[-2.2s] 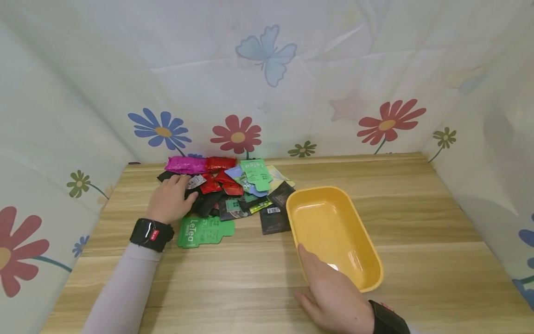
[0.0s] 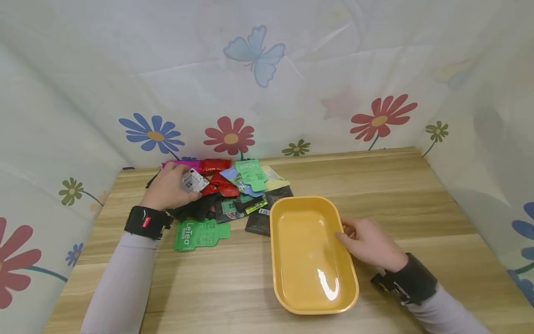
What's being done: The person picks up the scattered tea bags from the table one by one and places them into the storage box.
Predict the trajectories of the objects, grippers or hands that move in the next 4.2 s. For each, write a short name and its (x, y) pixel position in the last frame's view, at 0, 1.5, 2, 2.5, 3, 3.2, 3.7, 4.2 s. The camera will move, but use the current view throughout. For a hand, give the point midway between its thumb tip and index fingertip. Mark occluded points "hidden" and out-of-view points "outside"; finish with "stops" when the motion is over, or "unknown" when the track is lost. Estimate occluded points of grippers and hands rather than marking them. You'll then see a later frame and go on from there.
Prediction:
black tea bag with white label: (192, 182) (304, 231) (300, 238) stops
black tea bag with barcode: hidden (186, 202) (186, 202) (186, 202) (185, 198) (186, 196) (185, 195) (220, 195)
left hand: (202, 181) (311, 229) (292, 214) (210, 190) (195, 192) (196, 194) (191, 195) (227, 196)
right hand: (337, 224) (338, 232) stops

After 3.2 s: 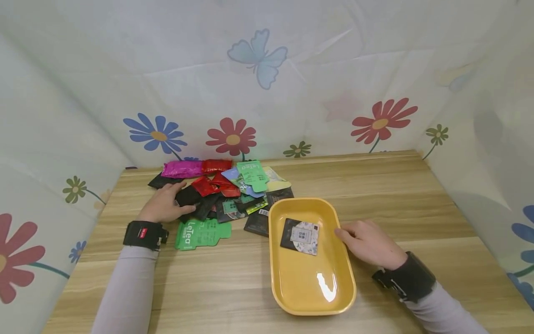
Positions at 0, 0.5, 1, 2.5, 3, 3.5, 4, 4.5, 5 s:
black tea bag with barcode: (188, 196) (187, 194) (221, 194) (298, 235) stops
black tea bag with barcode: (187, 210) (187, 210) (187, 210) (187, 210) (186, 205) (185, 201) (187, 202) (189, 198) (237, 205)
left hand: (197, 193) (193, 194) (229, 196) (311, 223) (226, 192) (193, 196) (195, 197) (196, 196) (246, 203)

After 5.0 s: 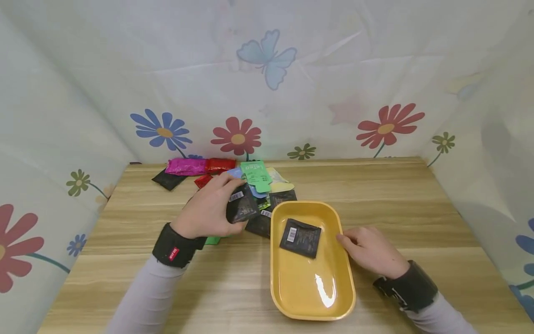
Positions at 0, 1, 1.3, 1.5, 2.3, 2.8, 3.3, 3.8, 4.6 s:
black tea bag with barcode: (241, 204) (298, 260) stops
black tea bag with barcode: (169, 179) (169, 179) (169, 179) (169, 179) (173, 178) (173, 178) (175, 176) (244, 195) (282, 216)
left hand: (250, 203) (300, 228) (250, 192) (218, 175) (180, 175) (176, 181) (181, 177) (248, 193) (289, 218)

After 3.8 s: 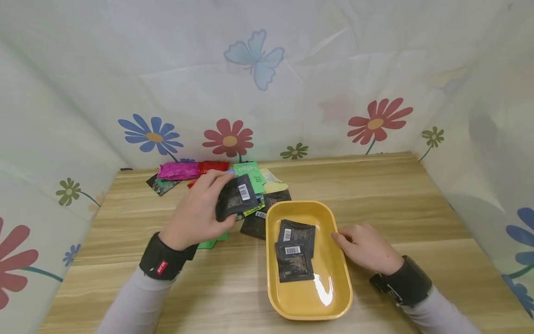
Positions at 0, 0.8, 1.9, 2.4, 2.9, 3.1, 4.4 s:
black tea bag with barcode: (236, 198) (275, 218) (306, 289) stops
black tea bag with green label: (163, 183) (163, 183) (163, 183) (163, 183) (166, 182) (167, 182) (214, 201)
left hand: (240, 195) (282, 219) (228, 192) (176, 179) (175, 177) (175, 176) (222, 195)

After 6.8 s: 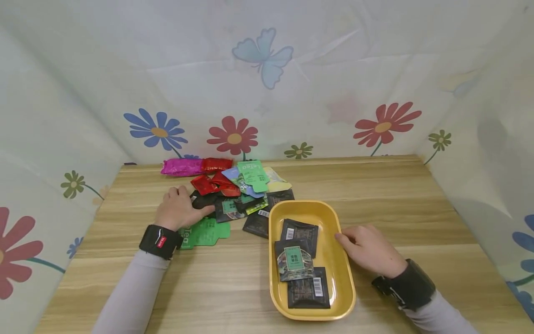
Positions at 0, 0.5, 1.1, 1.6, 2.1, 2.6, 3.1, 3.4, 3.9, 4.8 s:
black tea bag with barcode: (202, 201) (201, 202) (190, 203) (197, 193) (292, 247) (316, 279) stops
left hand: (206, 198) (203, 202) (192, 204) (203, 197) (292, 244) (317, 249) (248, 211) (240, 210) (236, 210) (236, 217)

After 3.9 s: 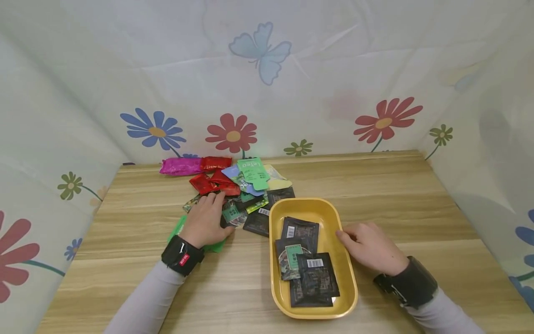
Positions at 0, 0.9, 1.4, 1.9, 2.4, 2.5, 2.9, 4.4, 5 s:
black tea bag with green label: (233, 215) (234, 218) (225, 215) (271, 236) (323, 265) (319, 269) stops
black tea bag with red label: (208, 210) (208, 210) (208, 210) (208, 210) (208, 210) (208, 210) (208, 210) (213, 214) (240, 221)
left hand: (236, 209) (236, 216) (224, 215) (271, 231) (326, 260) (326, 261) (274, 223) (211, 217) (238, 221)

